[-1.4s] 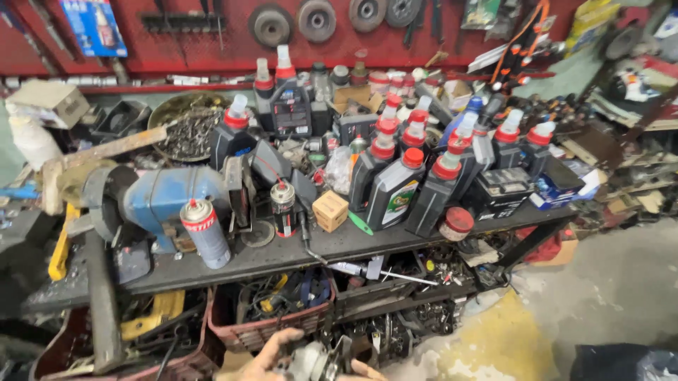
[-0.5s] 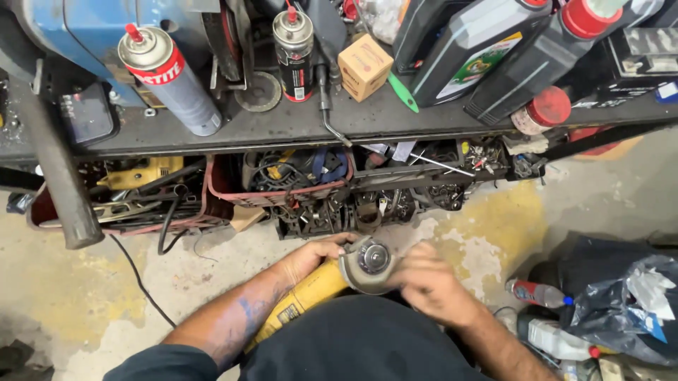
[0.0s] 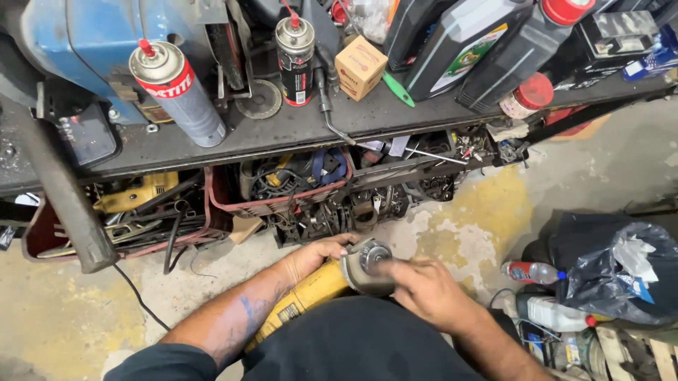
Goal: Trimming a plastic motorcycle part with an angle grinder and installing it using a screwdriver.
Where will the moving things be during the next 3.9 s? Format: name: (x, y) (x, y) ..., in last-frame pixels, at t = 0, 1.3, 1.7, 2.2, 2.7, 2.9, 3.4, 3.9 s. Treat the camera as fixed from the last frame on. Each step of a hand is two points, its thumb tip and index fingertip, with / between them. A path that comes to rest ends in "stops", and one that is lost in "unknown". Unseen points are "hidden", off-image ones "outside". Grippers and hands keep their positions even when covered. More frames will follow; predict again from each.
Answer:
yellow angle grinder: (323, 284) (319, 282) (321, 283) (320, 280) (315, 284) (315, 286) (357, 266) hidden
small worn cutting disc: (376, 258) (371, 260) (372, 260) (374, 259) (370, 262) (368, 267) (439, 250) hidden
round metal grinder lock nut: (377, 257) (372, 259) (384, 280) (404, 258) (422, 238) hidden hidden hidden
left hand: (344, 253)/(365, 243) (340, 254)/(359, 242) (343, 254)/(363, 240) (340, 253)/(359, 241) (338, 254)/(354, 242) (336, 258)/(355, 244) (348, 281)/(348, 281) (470, 245)/(466, 249)
right hand: (399, 282)/(376, 261) (388, 285)/(373, 237) (386, 257)/(385, 246) (373, 280)/(397, 261) (408, 246)/(409, 228) (375, 254)/(373, 245) (450, 249)/(448, 249) (603, 303)/(598, 308)

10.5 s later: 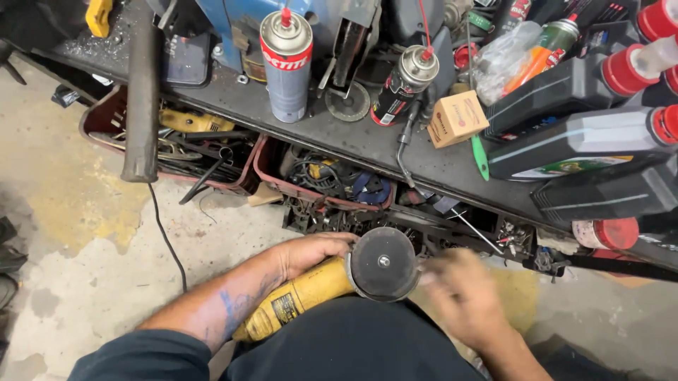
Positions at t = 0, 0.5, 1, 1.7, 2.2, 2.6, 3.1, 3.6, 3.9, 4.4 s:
yellow angle grinder: (322, 285) (314, 285) (321, 295) (329, 298) (331, 297) (329, 296) (329, 296) (333, 302) stops
large dark cutting disc: (383, 262) (375, 261) (380, 269) (386, 272) (390, 271) (391, 268) (384, 278) (390, 296) (384, 290) (386, 290)
round metal grinder lock nut: (426, 275) (394, 273) (381, 277) (392, 273) (395, 274) (393, 268) (387, 279) (390, 284) (392, 286) (394, 290)
left hand: (349, 257)/(370, 249) (341, 256)/(359, 250) (350, 264)/(364, 259) (358, 269)/(373, 264) (360, 268)/(375, 264) (358, 265)/(373, 258) (358, 266)/(374, 259) (366, 272)/(377, 262) stops
right hand: (424, 288)/(426, 263) (385, 290)/(389, 255) (382, 294)/(392, 284) (385, 293)/(401, 263) (388, 289)/(417, 272) (397, 297)/(419, 284) (392, 291)/(382, 265) (358, 267)/(375, 264) (367, 245)/(384, 259) (380, 241)/(392, 262)

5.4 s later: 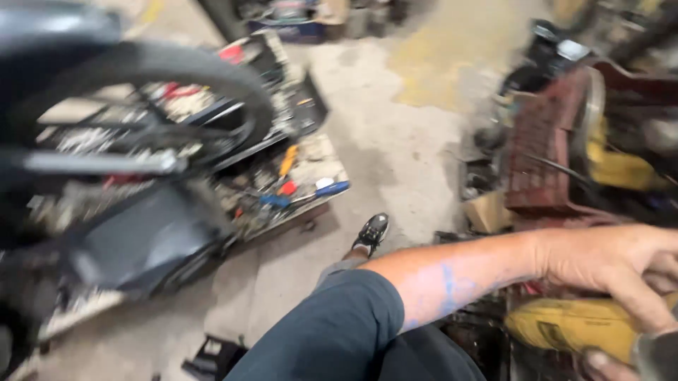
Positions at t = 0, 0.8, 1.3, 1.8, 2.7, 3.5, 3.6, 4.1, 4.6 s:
yellow angle grinder: (604, 326) (516, 263) (487, 242) (468, 260) (398, 248) (388, 236) stops
large dark cutting disc: hidden hidden (464, 213) (424, 236) (350, 229) (339, 221) (339, 221) (337, 218) (333, 217)
black plastic motorcycle storage tub: (148, 238) (97, 233) (106, 245) (268, 259) (273, 228) (266, 198) (265, 199) (263, 199) (267, 204)
left hand: (662, 327)/outside (119, 226)/(96, 216) (121, 216)/(108, 239) (224, 217)/(222, 231) (223, 222)/(227, 211) (236, 212)/(235, 205) stops

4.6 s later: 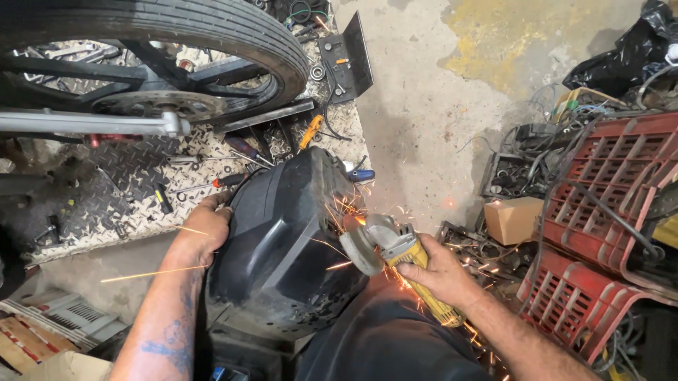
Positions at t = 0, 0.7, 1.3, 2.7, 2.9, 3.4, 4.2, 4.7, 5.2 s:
yellow angle grinder: (408, 261) (408, 260) (408, 258) (410, 257) (410, 258) (408, 257) (422, 279) (472, 282) (494, 279)
large dark cutting disc: (353, 229) (353, 225) (352, 226) (353, 225) (351, 224) (347, 223) (361, 254) (417, 240) (445, 228)
black plastic motorcycle storage tub: (284, 243) (282, 243) (282, 242) (282, 242) (282, 242) (283, 244) (283, 247) (287, 248) (236, 299)
left hand: (241, 210)/(242, 195) (240, 211)/(240, 195) (240, 211)/(241, 196) (243, 210)/(242, 195) (243, 210)/(243, 196) (243, 208)/(242, 195) (224, 213)/(230, 197) (240, 187)/(240, 196) (124, 248)/(137, 257)
right hand: (392, 264)/(400, 242) (395, 264)/(400, 242) (396, 262)/(400, 237) (396, 263)/(400, 237) (395, 260)/(399, 238) (393, 260)/(397, 236) (416, 287)/(410, 259) (466, 286)/(465, 265) (490, 278)/(488, 260)

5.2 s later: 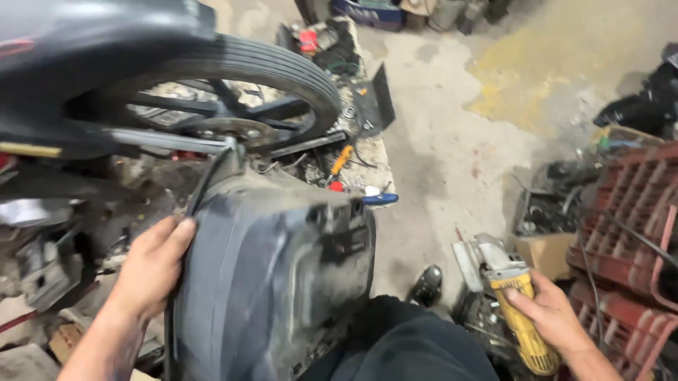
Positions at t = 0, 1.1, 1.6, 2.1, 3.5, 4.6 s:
yellow angle grinder: (513, 293) (498, 293) (507, 289) (529, 274) (503, 299) (455, 277)
large dark cutting disc: (462, 243) (445, 241) (458, 234) (486, 219) (443, 256) (384, 270)
black plastic motorcycle storage tub: (270, 280) (285, 244) (261, 259) hidden (303, 279) (318, 283)
left hand: (193, 225)/(199, 236) (293, 293)/(269, 275) (253, 327)/(230, 302) unknown
right hand: (507, 292)/(506, 275) (495, 292)/(493, 268) (509, 286)/(502, 260) (535, 271)/(526, 258) (510, 307)/(494, 270) (453, 289)/(437, 262)

